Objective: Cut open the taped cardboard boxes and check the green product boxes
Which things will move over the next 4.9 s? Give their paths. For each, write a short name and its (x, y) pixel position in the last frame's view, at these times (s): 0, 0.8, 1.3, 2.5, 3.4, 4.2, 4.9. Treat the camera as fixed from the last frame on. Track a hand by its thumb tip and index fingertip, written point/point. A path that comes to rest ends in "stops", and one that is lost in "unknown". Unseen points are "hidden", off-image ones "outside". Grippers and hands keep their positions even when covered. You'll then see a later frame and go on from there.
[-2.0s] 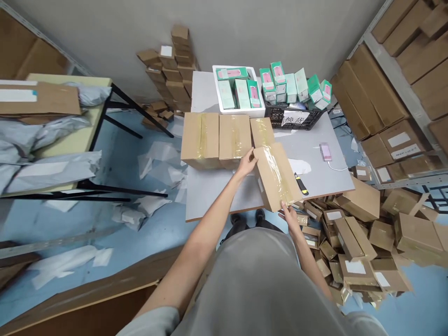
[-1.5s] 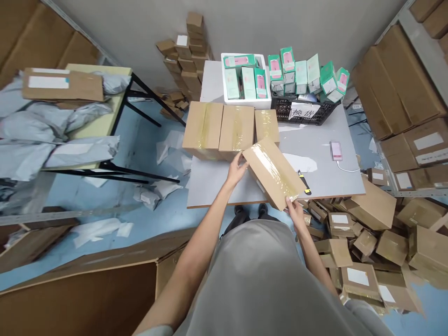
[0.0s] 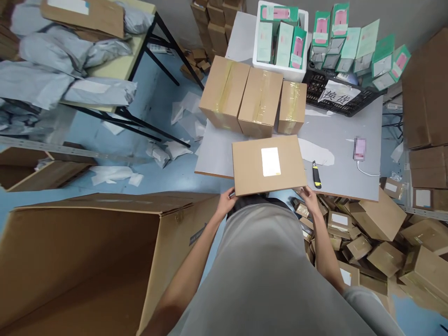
long taped cardboard box with white label: (269, 166) (265, 163) (266, 161) (263, 167) stops
left hand: (240, 194)/(240, 188) (229, 170)/(227, 163) (230, 175)/(227, 164) (229, 172)/(231, 170) (231, 187)/(229, 182) (221, 169)/(221, 164) (231, 182)/(233, 177)

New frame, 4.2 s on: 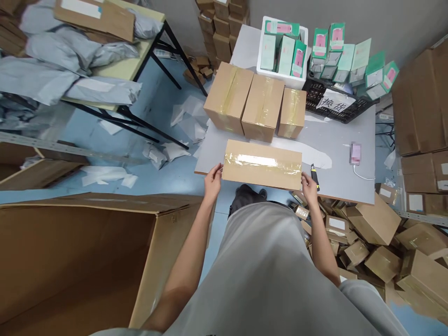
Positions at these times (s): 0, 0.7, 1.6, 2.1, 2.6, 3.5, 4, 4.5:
long taped cardboard box with white label: (262, 165) (263, 165) (277, 163) (291, 167) (280, 165) (261, 162) (211, 153) (229, 152)
left hand: (223, 169)/(223, 163) (233, 181)/(234, 177) (269, 185)/(265, 166) (312, 206)/(310, 181) (287, 187)/(280, 167) (229, 162)/(231, 161) (171, 165)/(198, 153) (212, 155)/(214, 163)
right hand: (301, 176)/(298, 172) (293, 182)/(292, 176) (306, 178)/(300, 180) unknown

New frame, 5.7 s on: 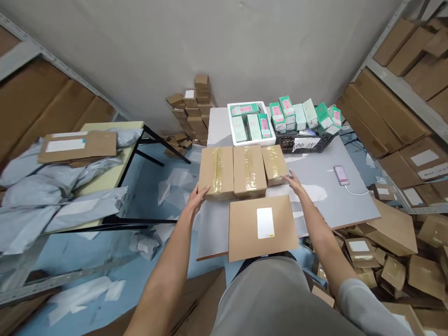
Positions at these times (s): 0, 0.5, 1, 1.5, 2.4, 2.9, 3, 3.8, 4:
long taped cardboard box with white label: (262, 227) (262, 227) (262, 227) (263, 222) (274, 225) (268, 221) stops
large taped cardboard box: (216, 172) (234, 172) (248, 165) stops
medium taped cardboard box: (249, 171) (266, 168) (277, 161) stops
small taped cardboard box: (274, 164) (289, 162) (300, 157) stops
yellow and black utility knife: (320, 212) (320, 212) (320, 212) (309, 214) (313, 211) (289, 203) (269, 216) (241, 231) (239, 232)
left hand: (213, 182)/(206, 180) (233, 185)/(227, 184) (237, 185)/(227, 185) (233, 221)/(236, 223) (236, 243)/(233, 230) (238, 239)/(238, 228) stops
right hand: (282, 173)/(288, 170) (294, 173)/(294, 171) (306, 194)/(313, 188) (305, 208)/(307, 213) (309, 213)/(311, 217) (287, 208)/(286, 198) (269, 219)/(266, 210) (250, 229)/(245, 228) (247, 230)/(243, 228)

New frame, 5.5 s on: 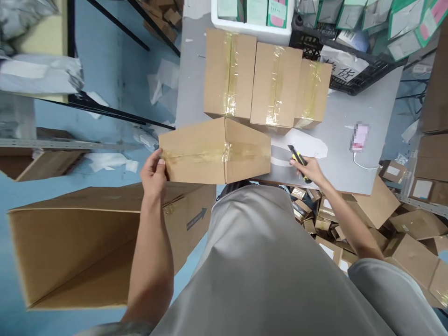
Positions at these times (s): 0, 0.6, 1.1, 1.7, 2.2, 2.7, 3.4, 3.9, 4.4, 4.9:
long taped cardboard box with white label: (215, 151) (241, 166) (234, 155) (210, 152) (206, 150) (207, 151) (210, 149) (210, 154) (225, 154) (228, 151)
yellow and black utility knife: (300, 162) (289, 167) (277, 162) (180, 165) (175, 160) (175, 163) (173, 155) (188, 176) (277, 175) (274, 167)
left hand: (165, 161)/(161, 150) (202, 155)/(201, 147) (188, 137)/(195, 124) (184, 131)/(191, 123) (184, 130)/(191, 123) (183, 130)/(190, 123) (183, 130)/(191, 123) (172, 131)/(188, 122) (207, 139)/(206, 120) (262, 158)/(268, 149)
right hand: (288, 159)/(291, 164) (268, 163)/(281, 166) (258, 155)/(273, 163) (170, 171)/(189, 154) (165, 165)/(186, 148) (165, 168)/(186, 151) (163, 166)/(188, 152) (181, 184)/(202, 167) (272, 178)/(281, 165) (273, 174)/(276, 155)

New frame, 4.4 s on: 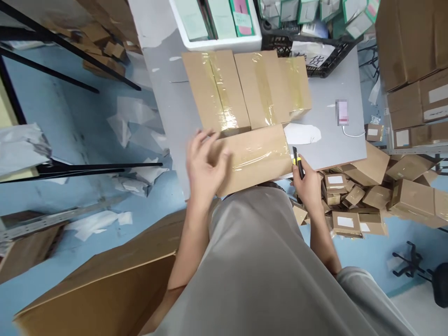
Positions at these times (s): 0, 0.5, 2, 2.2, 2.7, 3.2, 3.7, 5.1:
long taped cardboard box with white label: (251, 161) (253, 156) (241, 162) (223, 165) (251, 164) (246, 169) (227, 178) (240, 172)
yellow and black utility knife: (298, 162) (294, 157) (303, 155) (285, 157) (303, 155) (288, 153) (227, 184) (282, 165)
left hand: (235, 152)/(226, 135) (282, 152)/(282, 144) (216, 158)/(184, 143) (189, 163)/(175, 162) (197, 165)/(201, 174) unknown
right hand: (296, 166)/(297, 154) (297, 163)/(290, 147) (301, 153)/(298, 155) (283, 149)/(280, 152) (300, 157)/(299, 160) (286, 159)/(287, 155) (231, 188)/(225, 180) (292, 167)/(283, 166)

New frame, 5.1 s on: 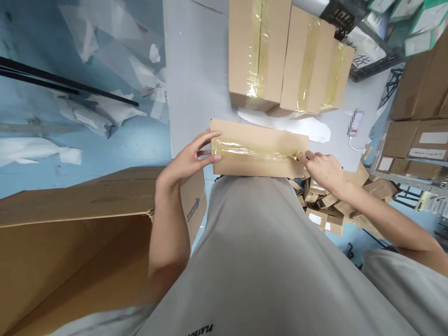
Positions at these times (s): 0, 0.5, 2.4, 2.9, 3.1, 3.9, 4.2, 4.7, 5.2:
long taped cardboard box with white label: (259, 149) (261, 149) (286, 146) (284, 149) (281, 148) (279, 147) (283, 148) (279, 147) (288, 145)
yellow and black utility knife: (301, 157) (318, 157) (328, 150) (282, 170) (260, 166) (251, 175) (311, 173) (327, 157) hidden
left hand: (223, 157)/(221, 134) (229, 154)/(222, 134) (244, 127)/(244, 114) (254, 131)/(256, 121) (252, 132)/(257, 122) (250, 131)/(255, 117) (251, 130)/(253, 119) (240, 123)/(240, 112) (314, 148)/(312, 137)
right hand: (313, 162)/(301, 158) (328, 160)/(317, 157) (320, 148)/(323, 147) (281, 175)/(278, 167) (256, 173)/(256, 158) (254, 188)/(255, 176) (301, 177)/(308, 164) (325, 159)/(318, 157) unknown

